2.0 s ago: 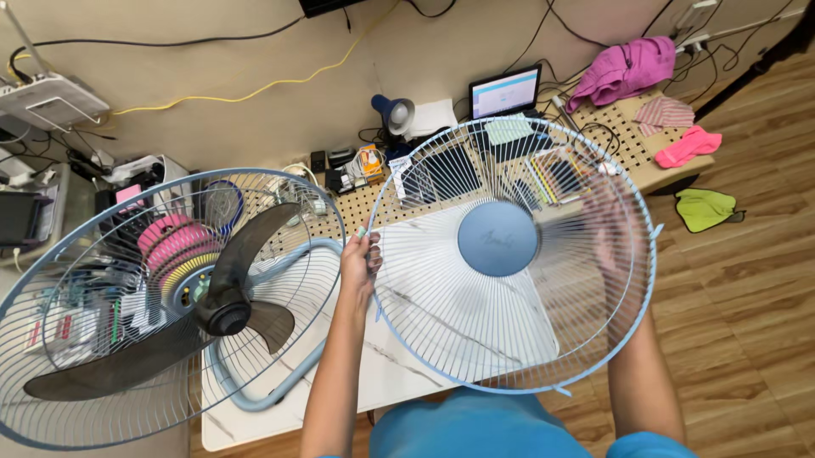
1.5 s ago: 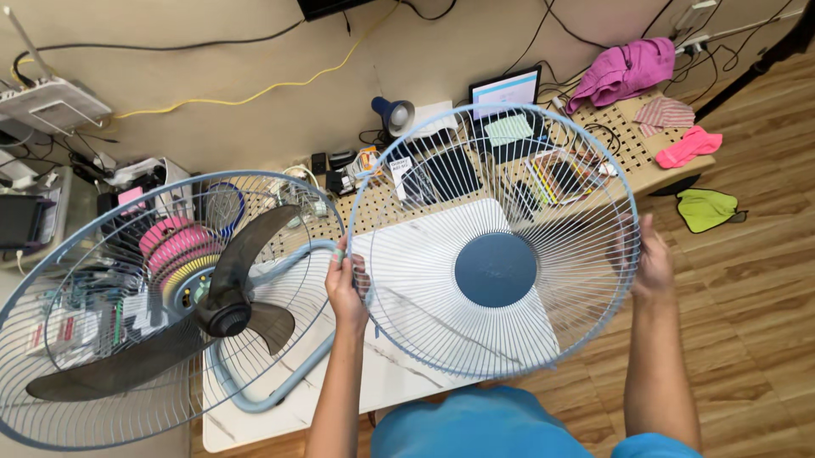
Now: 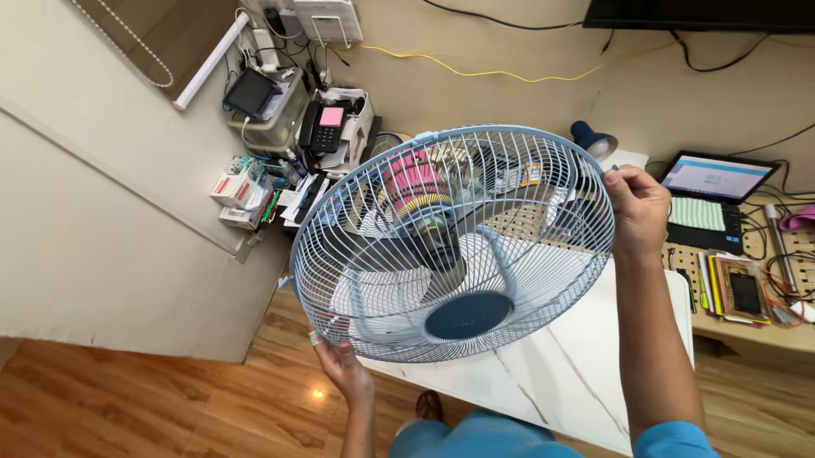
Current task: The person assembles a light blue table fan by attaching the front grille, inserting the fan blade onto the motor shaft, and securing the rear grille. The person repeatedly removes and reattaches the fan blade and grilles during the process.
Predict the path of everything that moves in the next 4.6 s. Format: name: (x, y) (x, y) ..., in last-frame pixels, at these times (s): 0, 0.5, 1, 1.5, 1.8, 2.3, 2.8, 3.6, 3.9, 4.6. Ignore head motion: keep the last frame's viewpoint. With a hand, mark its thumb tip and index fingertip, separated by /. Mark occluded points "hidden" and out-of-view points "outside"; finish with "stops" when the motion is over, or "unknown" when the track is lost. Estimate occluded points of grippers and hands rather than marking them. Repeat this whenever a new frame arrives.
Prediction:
light blue front fan grille: (452, 247) (447, 246) (441, 242) (438, 239) (436, 237) (421, 237) (416, 238) (417, 237) (422, 241) (457, 242)
left hand: (342, 344)/(315, 322) (342, 344)/(310, 322) (337, 340)/(306, 321) (339, 334)/(310, 318) (347, 334)/(311, 315) (341, 330)/(308, 314) (332, 326)/(312, 306) (332, 320)/(310, 300) (327, 334)/(305, 315) (368, 319)/(371, 310)
right hand: (609, 175)/(609, 178) (601, 178)/(599, 181) (593, 170)/(592, 172) (588, 167)/(585, 168) (582, 167)/(581, 170) (570, 164)/(575, 153) (565, 171)/(570, 154) (567, 176)/(570, 156) (570, 181)/(569, 160) (544, 237)/(530, 230)

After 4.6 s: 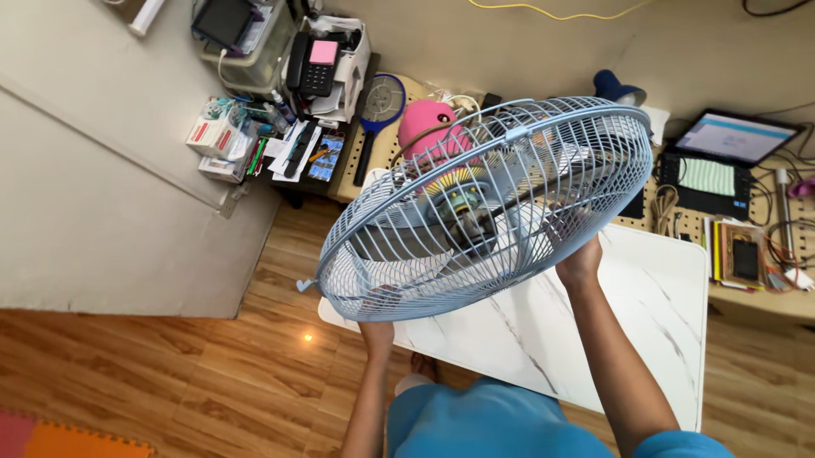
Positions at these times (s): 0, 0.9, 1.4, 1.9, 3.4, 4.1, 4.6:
light blue front fan grille: (486, 216) (461, 225) (440, 218) (483, 216) (495, 226) (473, 218) (473, 218)
left hand: (387, 299)/(390, 289) (355, 290)/(354, 275) (372, 301)/(342, 249) (582, 210)/(551, 137) (314, 288)/(295, 255) (444, 323)/(455, 309) (553, 342)/(573, 315)
right hand: (586, 213)/(570, 205) (578, 223)/(559, 216) (547, 239)/(533, 235) (535, 245)/(534, 232) (611, 205)/(582, 195) (504, 318)/(496, 297) (608, 271)/(597, 253)

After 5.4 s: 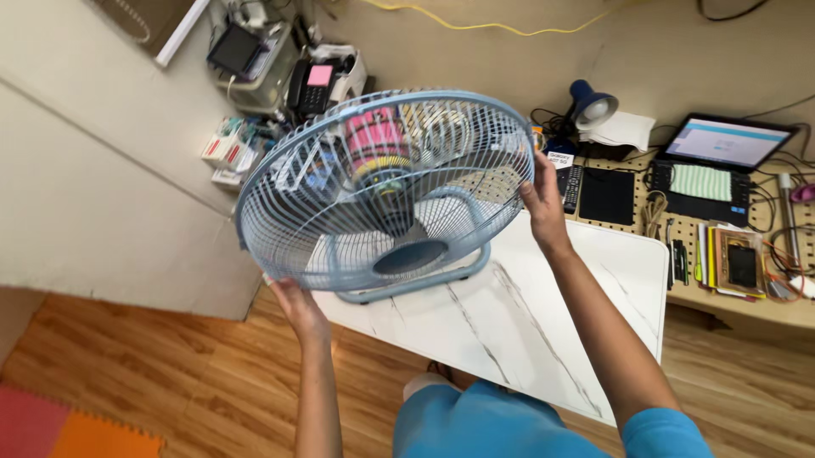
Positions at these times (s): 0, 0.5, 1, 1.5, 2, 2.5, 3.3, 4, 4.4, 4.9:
light blue front fan grille: (386, 193) (376, 194) (367, 197) (369, 206) (367, 211) (381, 215) (433, 193) (400, 213) (402, 211) (420, 202)
left hand: (288, 279)/(265, 267) (279, 271)/(254, 254) (273, 271)/(249, 255) (273, 279)/(256, 266) (266, 288)/(259, 269) (275, 292)/(264, 279) (258, 242)/(239, 224) (336, 290)/(344, 280) (349, 276)/(361, 265) (348, 274)/(355, 263)
right hand: (524, 182)/(531, 150) (526, 121)/(512, 128) (504, 112)/(507, 121) (515, 122)/(513, 123) (523, 95)/(509, 133) (555, 105)/(527, 125) (527, 181)/(502, 182) (488, 209)/(478, 215) stops

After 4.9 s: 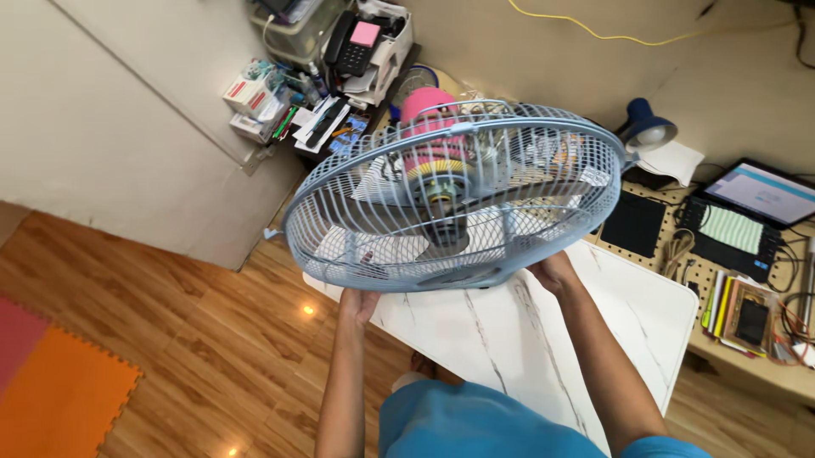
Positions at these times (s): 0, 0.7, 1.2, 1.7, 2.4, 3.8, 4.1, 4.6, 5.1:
light blue front fan grille: (455, 206) (460, 214) (447, 203) (437, 204) (425, 320) (592, 366) (583, 355) stops
left hand: (362, 263)/(371, 252) (321, 269)/(324, 252) (301, 261)/(282, 234) (307, 264)/(278, 236) (310, 297)/(267, 273) (507, 259)/(534, 260) (510, 271)/(519, 256) (506, 285)/(509, 263) (500, 286)/(504, 265)
right hand: (527, 231)/(513, 231) (531, 237)/(523, 237) (534, 237)/(523, 240) (538, 241)/(528, 239) (552, 262)/(539, 269) (799, 405)/(763, 383) (805, 418)/(733, 375) (779, 405)/(725, 371) (789, 405)/(726, 369)

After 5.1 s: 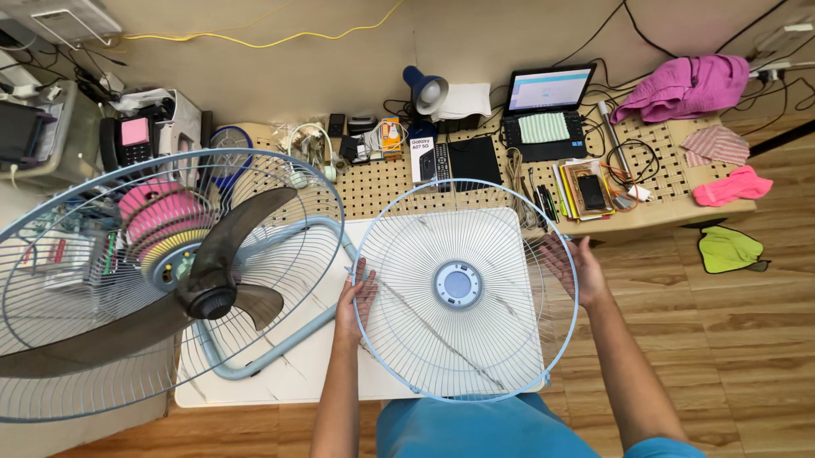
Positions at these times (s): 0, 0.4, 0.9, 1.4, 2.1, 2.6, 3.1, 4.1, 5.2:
light blue front fan grille: (462, 288) (461, 285) (437, 277) stops
dark translucent fan blade: (201, 293) (201, 293) (201, 293) (114, 281) stops
black blade lock nut: (213, 302) (213, 302) (213, 302) (193, 285) (196, 284) (193, 285) (190, 284) (183, 284) (180, 285)
left hand: (360, 285)/(359, 263) (327, 299)/(327, 285) (201, 349)/(177, 331) (87, 334)/(66, 304) (81, 331)/(78, 298) stops
right hand: (590, 231)/(551, 231) (569, 230)/(572, 222) (243, 298)/(255, 279) (197, 301)/(199, 277) (207, 299)/(196, 279) (195, 306)/(208, 280) (197, 300)/(205, 286) (193, 299)/(194, 279) (197, 301)/(178, 288)

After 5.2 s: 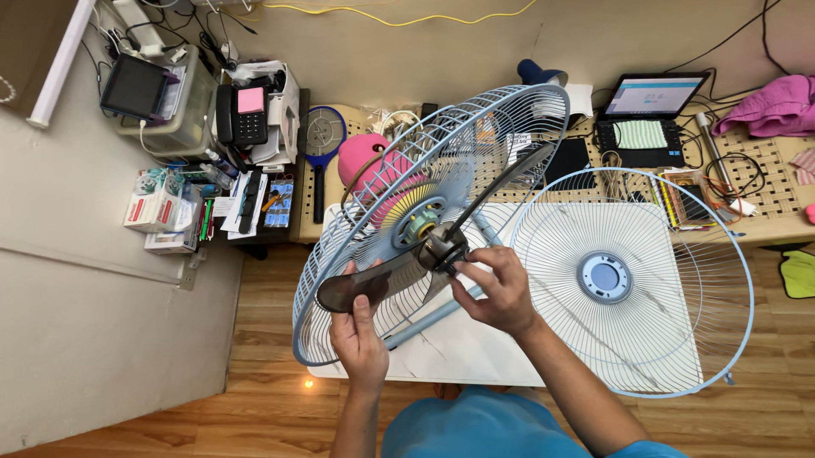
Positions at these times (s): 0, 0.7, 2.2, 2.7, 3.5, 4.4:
left hand: (361, 298)/(352, 266) (359, 299)/(350, 266) (359, 301)/(351, 268) (359, 301)/(352, 267) (362, 299)/(355, 267) (369, 321)/(367, 298)

